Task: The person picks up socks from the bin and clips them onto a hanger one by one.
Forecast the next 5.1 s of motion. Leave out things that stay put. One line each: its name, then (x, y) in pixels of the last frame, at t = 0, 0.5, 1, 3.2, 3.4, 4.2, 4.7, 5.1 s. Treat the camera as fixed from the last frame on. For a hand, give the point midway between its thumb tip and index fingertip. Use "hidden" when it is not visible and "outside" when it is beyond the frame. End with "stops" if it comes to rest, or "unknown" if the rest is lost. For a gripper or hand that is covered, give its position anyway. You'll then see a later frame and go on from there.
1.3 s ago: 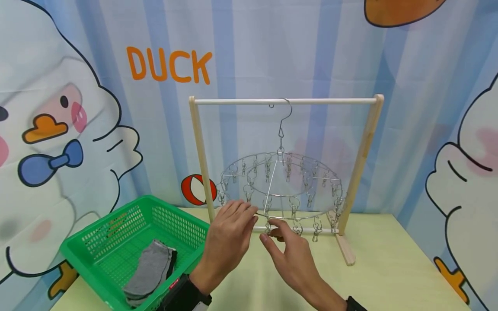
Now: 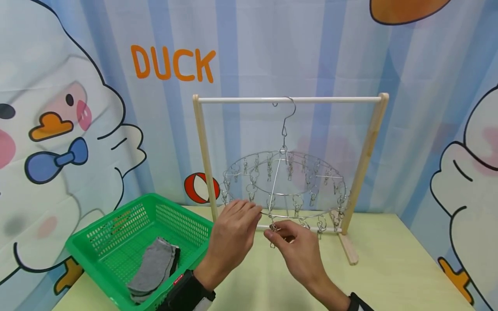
gray sock: (153, 267) (153, 267) (153, 267) hidden hidden (160, 259) (204, 234) (243, 237)
right hand: (265, 225) (267, 226) (270, 227) (275, 228) (275, 228) (273, 229) stops

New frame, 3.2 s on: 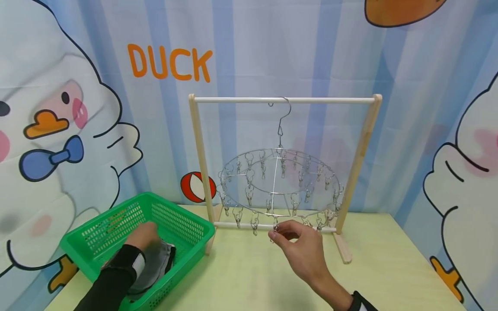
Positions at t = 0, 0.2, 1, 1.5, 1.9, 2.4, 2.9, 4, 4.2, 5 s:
gray sock: hidden hidden (155, 257) (199, 233) (236, 236) (252, 276) (261, 264) (260, 261) (262, 264) (271, 265)

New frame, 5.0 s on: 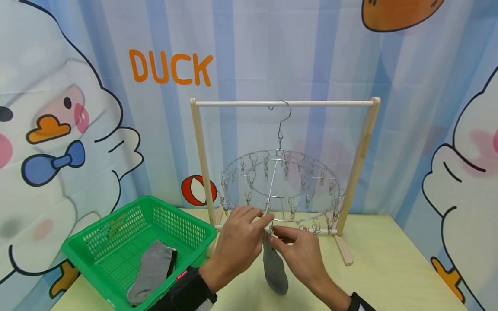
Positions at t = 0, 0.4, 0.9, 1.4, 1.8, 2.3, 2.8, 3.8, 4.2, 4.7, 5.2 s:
gray sock: (274, 266) (256, 269) stops
gray sock: (152, 271) (152, 271) (152, 271) (152, 271) (152, 271) (152, 271) (152, 271) (158, 270) (159, 270) (169, 258) (211, 230)
left hand: (266, 217) (260, 215) (253, 212) (252, 213) (252, 212) (253, 213) (239, 202) (169, 234) (166, 231) (176, 218) (220, 213)
right hand: (267, 227) (272, 231) (276, 236) (269, 229) (272, 228) stops

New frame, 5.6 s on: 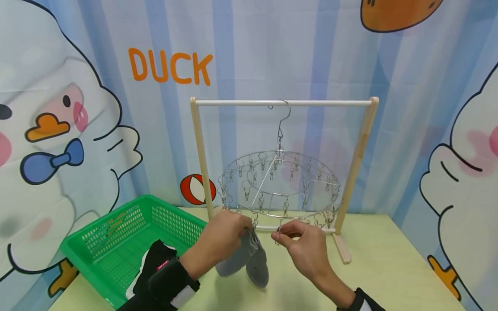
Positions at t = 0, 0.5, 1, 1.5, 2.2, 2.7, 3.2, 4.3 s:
gray sock: (236, 258) (274, 273) (276, 272) (278, 269) (273, 262) (278, 265) (283, 268) (271, 265)
left hand: (247, 226) (269, 242) (272, 237) (271, 234) (270, 227) (273, 214) (269, 218) (260, 216)
right hand: (273, 228) (275, 226) (274, 229) (274, 229) (271, 226) (272, 225) (272, 228) (283, 230)

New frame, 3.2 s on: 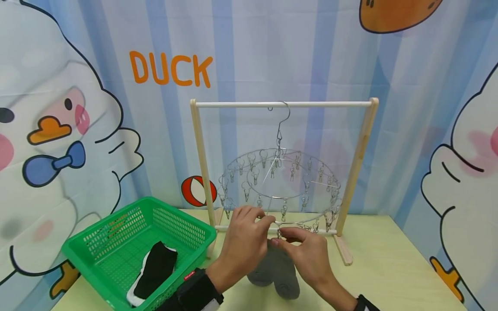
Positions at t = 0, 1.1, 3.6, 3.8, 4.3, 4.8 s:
gray sock: (284, 270) (272, 270) stops
black sock: (156, 270) (156, 270) hidden (163, 267) (165, 266) (186, 238)
right hand: (273, 230) (283, 232) stops

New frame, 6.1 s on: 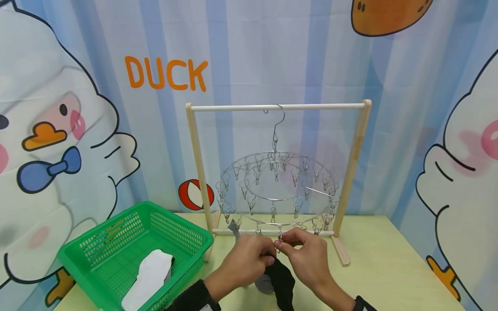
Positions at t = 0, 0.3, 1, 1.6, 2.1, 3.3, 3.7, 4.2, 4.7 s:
black sock: (282, 283) (280, 279) (282, 274) (280, 273) (281, 274) (262, 269) stops
left hand: (272, 252) (272, 246) (272, 238) (272, 236) (276, 221) (259, 221) (258, 221) (258, 222) (235, 206)

